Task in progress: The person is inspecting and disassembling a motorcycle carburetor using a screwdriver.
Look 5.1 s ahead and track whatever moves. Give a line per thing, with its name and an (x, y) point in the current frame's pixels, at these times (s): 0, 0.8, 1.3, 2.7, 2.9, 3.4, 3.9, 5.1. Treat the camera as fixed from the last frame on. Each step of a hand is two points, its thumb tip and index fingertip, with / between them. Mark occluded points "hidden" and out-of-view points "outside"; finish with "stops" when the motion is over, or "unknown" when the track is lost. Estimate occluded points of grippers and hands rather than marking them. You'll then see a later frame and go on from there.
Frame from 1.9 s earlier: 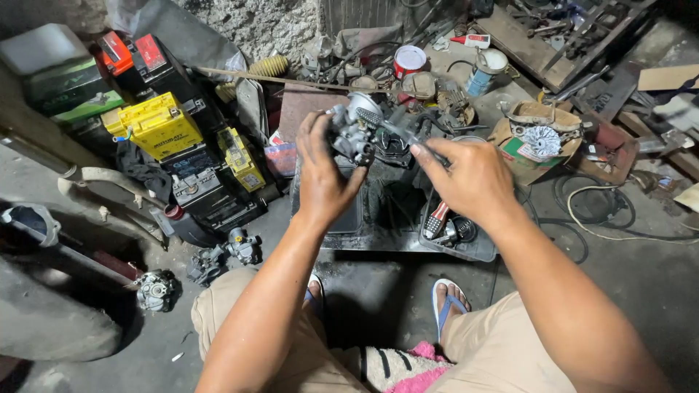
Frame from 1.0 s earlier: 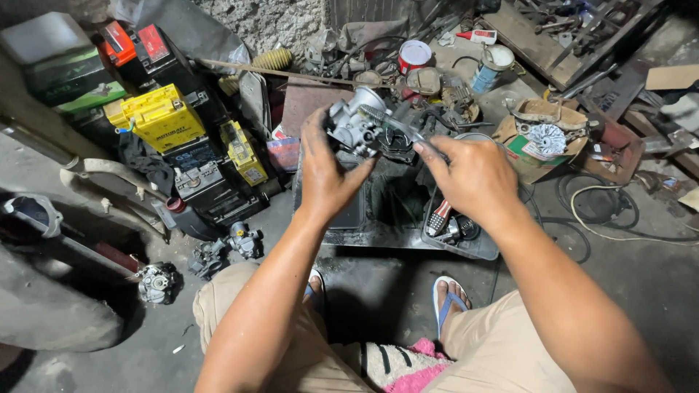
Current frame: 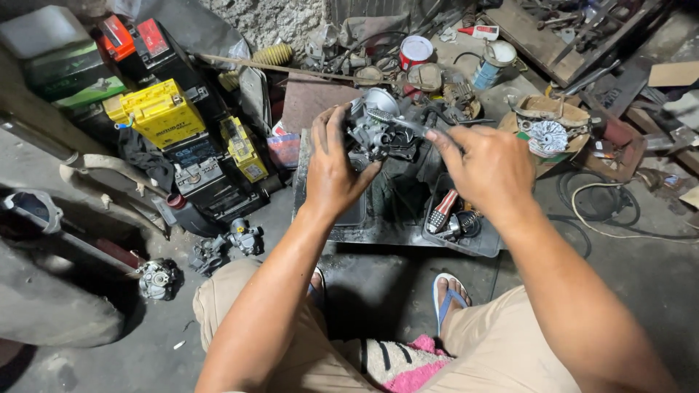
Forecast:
silver metal carburetor: (369, 123) (374, 130) (380, 132) (352, 113) (360, 121) (355, 122) (337, 113) (352, 124)
green and gray toothbrush: (415, 128) (424, 127) (415, 135) (393, 144) (389, 139) (389, 152) (412, 132) (406, 122)
left hand: (376, 165)/(343, 109) (372, 167)/(352, 107) (375, 167)/(358, 109) (365, 149)/(314, 103) (374, 156)/(326, 108) (371, 159)/(325, 110) (358, 144)/(304, 101) (380, 154)/(321, 115)
right hand: (434, 138)/(449, 146) (449, 118)/(462, 122) (437, 136)/(446, 135) (414, 163)/(418, 156) (402, 162)/(408, 151) (406, 180)/(414, 172) (418, 158)/(428, 155) (430, 141)/(432, 133)

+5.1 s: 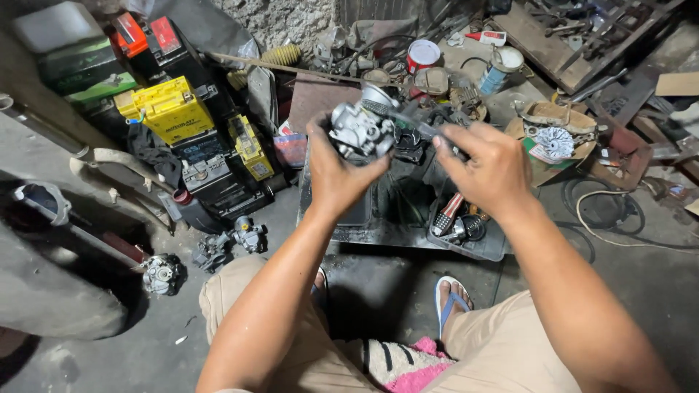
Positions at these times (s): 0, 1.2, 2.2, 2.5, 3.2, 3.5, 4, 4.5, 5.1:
silver metal carburetor: (362, 126) (353, 118) (340, 123) (351, 127) (351, 126) (356, 128) (359, 124) stops
left hand: (389, 156)/(331, 116) (352, 127)/(333, 132) (326, 108)/(338, 122) (340, 113)/(341, 123) (340, 113)/(348, 125) (350, 119)/(345, 127) (364, 133)/(338, 129) (383, 153)/(323, 114) (375, 158)/(335, 111)

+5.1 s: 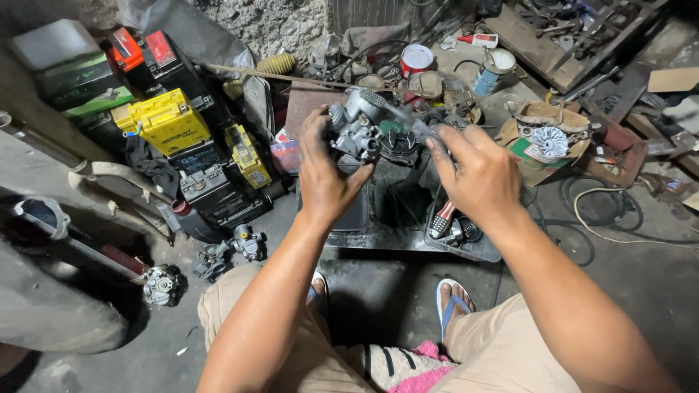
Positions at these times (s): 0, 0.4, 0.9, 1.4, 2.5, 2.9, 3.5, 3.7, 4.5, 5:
silver metal carburetor: (355, 128) (354, 121) (348, 119) (355, 120) (365, 134) (372, 138) (369, 133) (363, 127) (373, 129) (371, 129)
green and gray toothbrush: (411, 121) (409, 128) (408, 130) (407, 120) (420, 127) (418, 139) (417, 135) (409, 145) (419, 137) (420, 140)
left hand: (369, 163)/(327, 119) (360, 151)/(353, 122) (360, 149)/(336, 114) (352, 154)/(360, 119) (366, 170)/(342, 109) (368, 178)/(352, 114) (368, 171)/(345, 111) (368, 165)/(333, 112) (375, 168)/(350, 112) (374, 166)/(347, 112)
right hand: (433, 146)/(435, 135) (428, 150)/(433, 144) (427, 152)/(433, 145) (435, 147)/(437, 140) (446, 136)/(456, 138) (438, 141)/(458, 142) (439, 140)/(453, 144) (433, 158)/(447, 152) (438, 154)/(452, 150) (441, 157)/(451, 165)

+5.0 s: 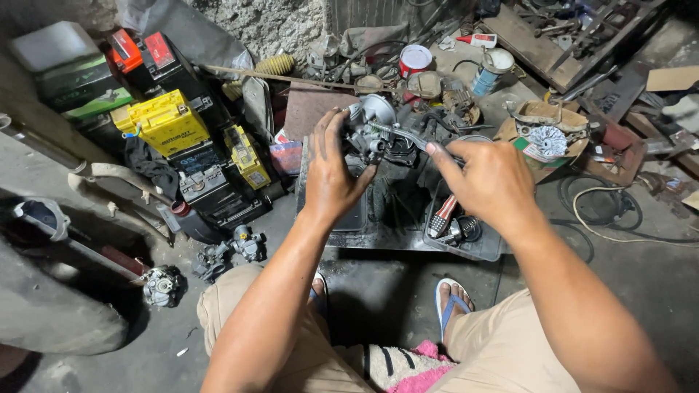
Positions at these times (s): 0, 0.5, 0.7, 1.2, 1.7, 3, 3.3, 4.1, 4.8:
silver metal carburetor: (368, 129) (357, 125) (342, 120) (348, 120) (336, 119) (353, 129) (357, 130) (362, 133) (381, 140)
green and gray toothbrush: (416, 140) (414, 130) (412, 132) (414, 139) (407, 132) (408, 130) (412, 133) (414, 133) (433, 134)
left hand: (371, 166)/(343, 112) (374, 160)/(321, 112) (369, 151)/(311, 109) (371, 152)/(316, 111) (361, 142)/(305, 113) (372, 160)/(319, 114) (371, 160)/(321, 116) (375, 166)/(330, 117) (376, 177)/(359, 114)
right hand: (437, 157)/(447, 164) (429, 142)/(440, 147) (429, 146)/(441, 148) (428, 150)/(440, 153) (425, 146)/(440, 149) (425, 147)/(436, 143) (426, 151)/(438, 148) (429, 151)/(438, 145) (459, 137)/(464, 135)

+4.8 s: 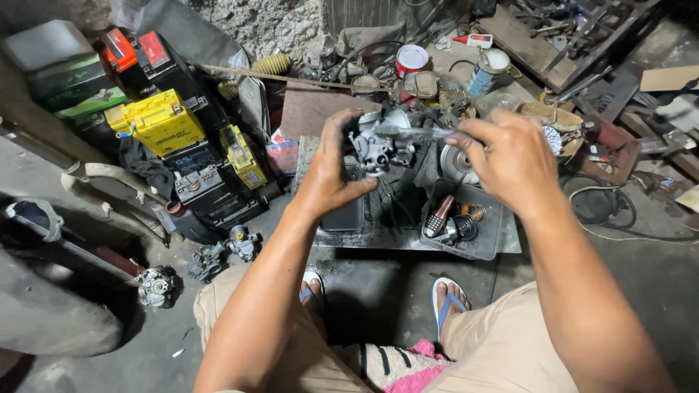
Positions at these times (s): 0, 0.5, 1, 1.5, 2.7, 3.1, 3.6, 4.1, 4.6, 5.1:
silver metal carburetor: (378, 140) (376, 137) (374, 134) (348, 117) (353, 124) (336, 116) (329, 116) (348, 119) (329, 123) (354, 134)
green and gray toothbrush: (429, 133) (413, 137) (416, 135) (390, 160) (414, 123) (413, 122) (418, 123) (410, 127) (408, 135) (413, 132)
left hand: (372, 177)/(355, 114) (372, 173)/(347, 113) (378, 170)/(344, 114) (374, 150)/(311, 113) (364, 137)/(328, 126) (329, 121)/(324, 127) (312, 114)/(326, 118) (324, 119)/(332, 123) (293, 121)/(345, 124) (316, 124)/(371, 143)
right hand: (455, 137)/(460, 135) (436, 148)/(442, 145) (439, 145)/(448, 143) (409, 177)/(414, 171) (435, 139)/(437, 134) (436, 136)/(438, 133) (441, 135)/(441, 134) (433, 143)/(436, 140) (432, 149)/(433, 150) (427, 145)/(434, 138)

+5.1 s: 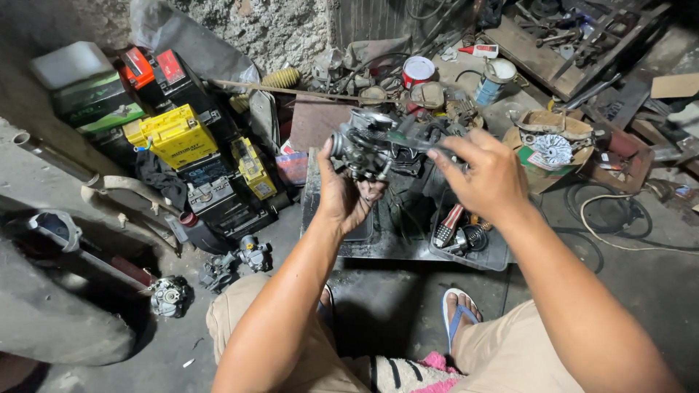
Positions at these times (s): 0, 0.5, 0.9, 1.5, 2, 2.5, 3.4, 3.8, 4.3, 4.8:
silver metal carburetor: (363, 146) (354, 141) (352, 144) (342, 141) (350, 146) (338, 145) (350, 144) (373, 157) (398, 164) (407, 167)
green and gray toothbrush: (421, 144) (425, 137) (413, 144) (403, 168) (406, 152) (386, 177) (423, 134) (408, 138) (415, 134) (432, 120)
left hand: (326, 137)/(379, 155) (314, 136)/(373, 150) (316, 139)/(373, 154) (307, 136)/(361, 149) (313, 135)/(366, 153) (308, 145)/(359, 151) (313, 136)/(366, 153) (339, 137)/(372, 156) (412, 194)/(384, 145) (419, 200)/(381, 156)
right hand: (435, 157)/(442, 150) (442, 148)/(450, 141) (431, 159)/(440, 153) (420, 179)/(419, 172) (429, 167)/(432, 161) (407, 195)/(407, 191) (443, 151)/(447, 143) (389, 169)/(398, 164) (428, 169)/(433, 162) (432, 146)/(440, 138)

